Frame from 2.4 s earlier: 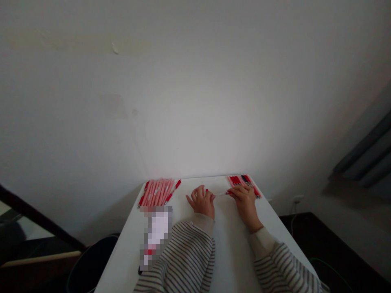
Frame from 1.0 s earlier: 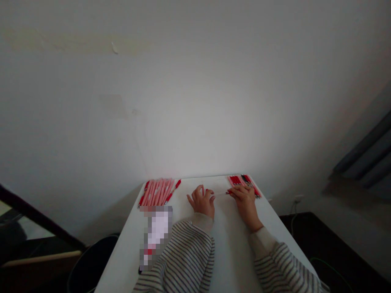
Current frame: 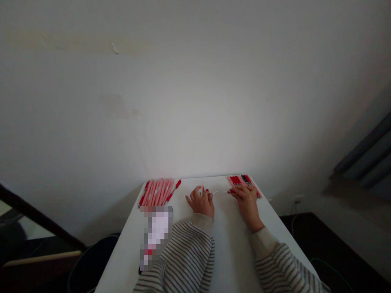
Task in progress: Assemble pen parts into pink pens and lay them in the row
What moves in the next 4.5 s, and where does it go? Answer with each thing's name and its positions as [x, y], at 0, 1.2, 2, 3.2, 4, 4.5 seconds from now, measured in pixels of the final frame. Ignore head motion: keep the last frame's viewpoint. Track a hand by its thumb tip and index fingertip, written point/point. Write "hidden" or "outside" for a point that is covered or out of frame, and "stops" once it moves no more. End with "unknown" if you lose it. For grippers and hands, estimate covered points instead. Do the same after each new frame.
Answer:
left hand: [210, 194]/[209, 193] [215, 195]/[211, 190] [220, 196]/[219, 190] [222, 198]/[221, 196] [220, 198]/[220, 196] [217, 197]/[218, 194]

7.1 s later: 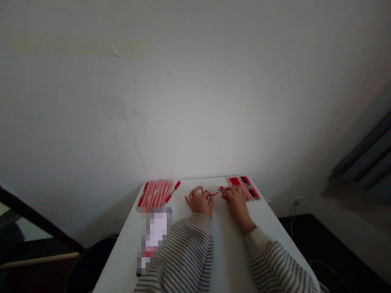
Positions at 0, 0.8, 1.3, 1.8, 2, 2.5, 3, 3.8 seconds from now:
left hand: [210, 198]/[210, 196] [211, 199]/[211, 196] [217, 196]/[216, 195] [215, 194]/[215, 194] [216, 196]/[215, 194] [221, 199]/[220, 196] [222, 199]/[222, 197] [220, 195]/[219, 194]
right hand: [223, 195]/[219, 189] [226, 194]/[224, 193] [232, 192]/[230, 191] [232, 191]/[230, 191] [232, 192]/[230, 191] [230, 193]/[227, 193] [228, 195]/[225, 193] [230, 196]/[224, 190]

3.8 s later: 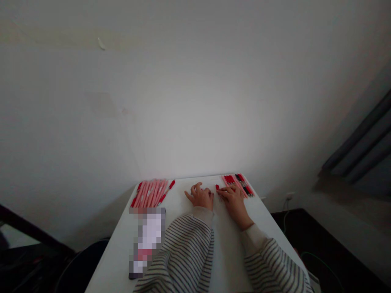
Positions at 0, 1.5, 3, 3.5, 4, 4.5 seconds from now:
left hand: [212, 195]/[210, 194] [192, 205]/[184, 196] [193, 205]/[184, 197] [200, 201]/[199, 194] [207, 195]/[207, 193] [208, 194]/[208, 194]
right hand: [222, 195]/[216, 190] [222, 199]/[218, 195] [212, 191]/[213, 188] [221, 191]/[221, 193] stops

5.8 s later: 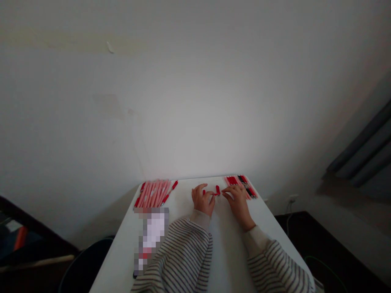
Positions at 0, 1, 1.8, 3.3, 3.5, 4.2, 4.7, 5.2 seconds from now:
left hand: [213, 196]/[214, 194] [213, 198]/[212, 196] [211, 198]/[210, 196] [204, 197]/[204, 195] [204, 196]/[204, 194] [206, 198]/[205, 195] stops
right hand: [224, 191]/[223, 192] [220, 194]/[219, 196] [219, 196]/[217, 195] [220, 198]/[217, 198] [221, 196]/[218, 196] [221, 195]/[218, 194] [218, 197]/[216, 195] [217, 197]/[215, 196]

